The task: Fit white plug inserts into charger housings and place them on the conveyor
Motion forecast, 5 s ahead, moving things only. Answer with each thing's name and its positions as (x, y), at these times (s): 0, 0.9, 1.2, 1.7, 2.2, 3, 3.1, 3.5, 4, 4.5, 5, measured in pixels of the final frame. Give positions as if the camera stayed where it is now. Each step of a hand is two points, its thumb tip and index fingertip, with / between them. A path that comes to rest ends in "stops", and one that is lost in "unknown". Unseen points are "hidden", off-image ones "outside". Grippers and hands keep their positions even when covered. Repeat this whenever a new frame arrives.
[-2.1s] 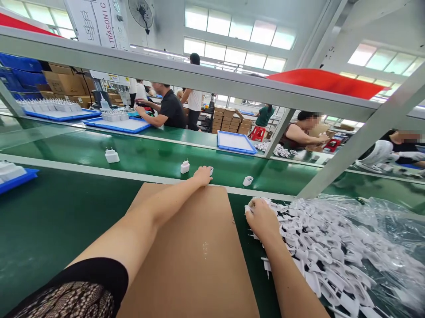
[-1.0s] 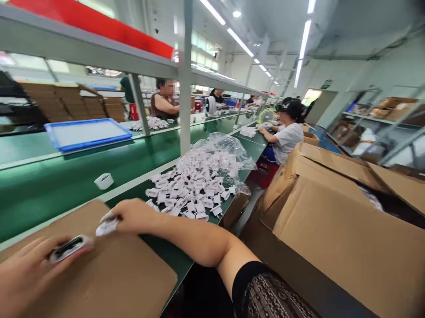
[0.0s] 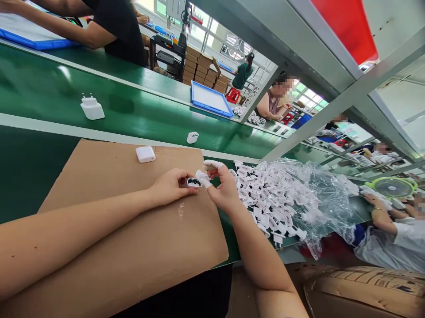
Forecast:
white charger housing: (193, 183) (186, 147) (146, 126) outside stops
white plug insert: (202, 177) (184, 137) (127, 112) (86, 103) stops
white charger housing: (193, 137) (193, 137) (193, 137) (207, 162) (222, 188) (190, 178) (189, 180) (187, 180) (184, 174) (181, 180) (198, 185)
white plug insert: hidden hidden (227, 186) (232, 187) (256, 177) (201, 178) (201, 180) (203, 174) (201, 173) (187, 180) (202, 182)
left hand: (199, 190)/(196, 181) (186, 157)/(179, 155) (147, 127)/(141, 124) (166, 139)/(164, 131) (197, 183)/(199, 175) (196, 187)/(196, 176) (196, 192)/(197, 173) (195, 188)/(200, 165) (192, 187)/(189, 173) (197, 189)/(189, 183) (196, 188)/(188, 180)
right hand: (204, 179)/(202, 165) (212, 182)/(213, 167) (230, 186)/(223, 182) (227, 180)/(223, 174) (215, 173)/(217, 164) (201, 177)/(201, 171) (200, 181)/(201, 175) (205, 175)/(205, 168) (206, 174)/(204, 168) (201, 184)/(192, 181) (203, 184)/(197, 184)

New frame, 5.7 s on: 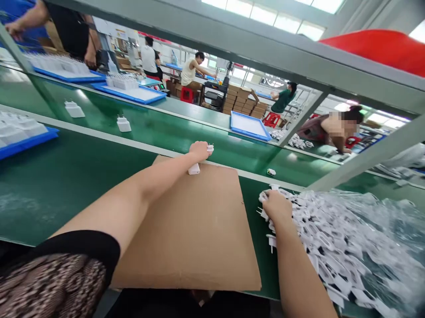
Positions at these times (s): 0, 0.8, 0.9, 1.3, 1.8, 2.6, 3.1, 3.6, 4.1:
white charger housing: (209, 151) (173, 145) stops
white plug insert: (211, 148) (177, 140) stops
white charger housing: (194, 169) (200, 170) (201, 171) (216, 185) (220, 189) stops
white plug insert: (264, 197) (235, 201) (233, 202) (234, 203) (234, 191) (233, 187) (235, 191) (234, 187) (227, 192)
left hand: (211, 155)/(207, 153) (204, 179)/(197, 171) (207, 178)/(199, 169) (221, 195)/(219, 181) (223, 198)/(226, 187) (228, 204)/(227, 194) (225, 201)/(230, 186) (223, 199)/(226, 190) (226, 199)/(225, 193)
right hand: (267, 200)/(263, 195) (234, 206)/(233, 202) (235, 207)/(233, 204) (240, 210)/(235, 205) (234, 190)/(234, 185) (231, 186)/(237, 179) (237, 194)/(234, 184) (234, 190)/(234, 184) (231, 195)/(223, 188)

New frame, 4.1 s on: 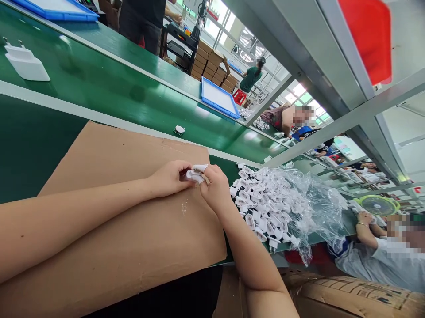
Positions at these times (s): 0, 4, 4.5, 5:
left hand: (196, 183)/(195, 177) (217, 177)/(221, 168) (216, 177)/(220, 169) (213, 177)/(218, 169)

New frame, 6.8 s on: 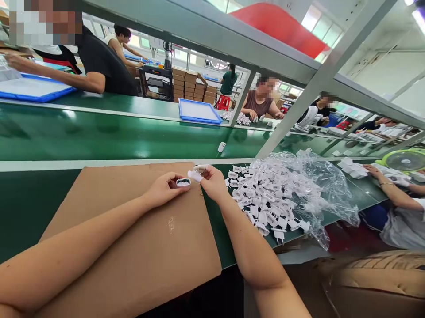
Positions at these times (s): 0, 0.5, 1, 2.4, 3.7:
white charger housing: (183, 182) (154, 180) (155, 180) hidden (116, 148)
white plug insert: (195, 174) (187, 181) (187, 179) hidden (114, 142)
white charger housing: (222, 147) (222, 147) (222, 147) (222, 147) (171, 183)
white plug insert: hidden hidden hidden (228, 166) (186, 180)
left hand: (189, 190)/(185, 179) (187, 189)/(186, 185) (188, 190)/(187, 184) (170, 144)/(160, 130) (188, 190)/(185, 187)
right hand: (192, 176)/(193, 171) (190, 183)/(180, 180) (192, 182)/(183, 177) (225, 173)/(224, 163) (192, 183)/(181, 179)

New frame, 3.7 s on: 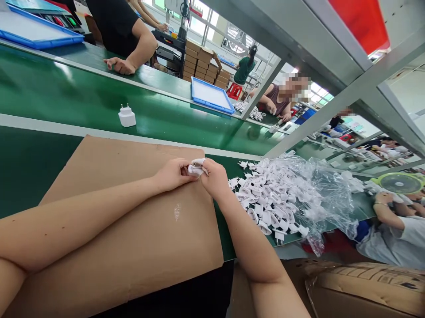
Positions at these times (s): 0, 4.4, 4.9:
white charger housing: (191, 170) (36, 111) (36, 111)
white plug insert: (197, 168) (27, 99) (27, 99)
left hand: (198, 178)/(194, 174) (178, 166)/(180, 161) (178, 166)/(180, 163)

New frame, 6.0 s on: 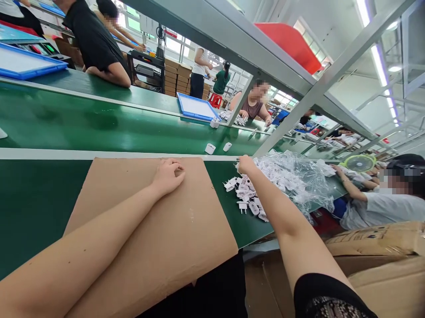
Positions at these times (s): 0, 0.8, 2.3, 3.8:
white charger housing: (210, 148) (210, 148) (199, 178) (196, 176)
white plug insert: (238, 165) (193, 186) (200, 177) (201, 175)
left hand: (183, 173)/(183, 172) (188, 159)/(182, 155) (201, 184)/(198, 180) (201, 185)/(199, 177)
right hand: (240, 169)/(236, 162) (201, 187)/(197, 187) (202, 179)/(193, 170) (206, 178)/(195, 172)

